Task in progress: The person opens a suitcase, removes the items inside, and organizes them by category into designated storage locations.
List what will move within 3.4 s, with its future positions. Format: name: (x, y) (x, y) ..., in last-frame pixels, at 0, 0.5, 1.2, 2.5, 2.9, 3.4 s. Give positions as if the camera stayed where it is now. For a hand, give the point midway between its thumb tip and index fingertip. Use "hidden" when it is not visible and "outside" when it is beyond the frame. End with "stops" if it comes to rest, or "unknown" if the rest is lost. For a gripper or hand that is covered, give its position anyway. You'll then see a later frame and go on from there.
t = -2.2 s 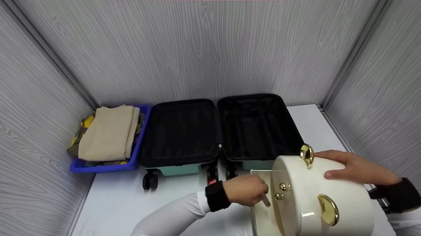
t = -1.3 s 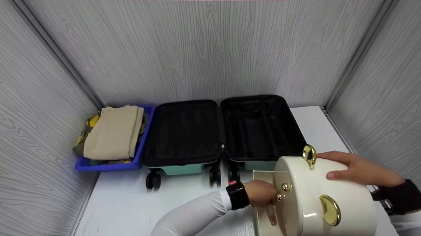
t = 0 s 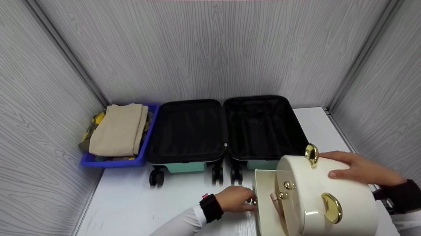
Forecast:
cream upper drawer with gold knob: (285, 197) (285, 197) (285, 197) (285, 197) (288, 197) (302, 204)
cream lower drawer with gold knob: (268, 203) (275, 203) (280, 205) (278, 206) (282, 207) (295, 213)
left hand: (252, 203) (265, 202) (274, 202) (284, 190) (290, 191) (267, 177)
right hand: (319, 161) (319, 162) (319, 162) (322, 198) (322, 198) (343, 195)

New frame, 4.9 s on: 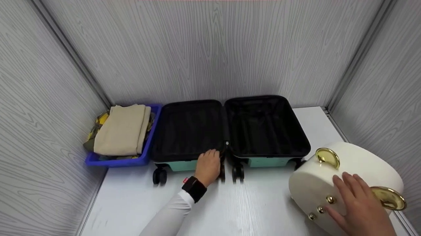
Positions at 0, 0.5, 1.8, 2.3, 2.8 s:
cream cosmetics organizer with gold handles: (343, 187) (351, 186) (360, 153) (344, 132) (335, 120)
cream upper drawer with gold knob: (322, 208) (335, 211) (367, 179) (351, 153) (342, 139)
cream lower drawer with gold knob: (313, 216) (324, 218) (353, 187) (341, 163) (334, 149)
right hand: (326, 187) (339, 183) (364, 153) (348, 128) (339, 116)

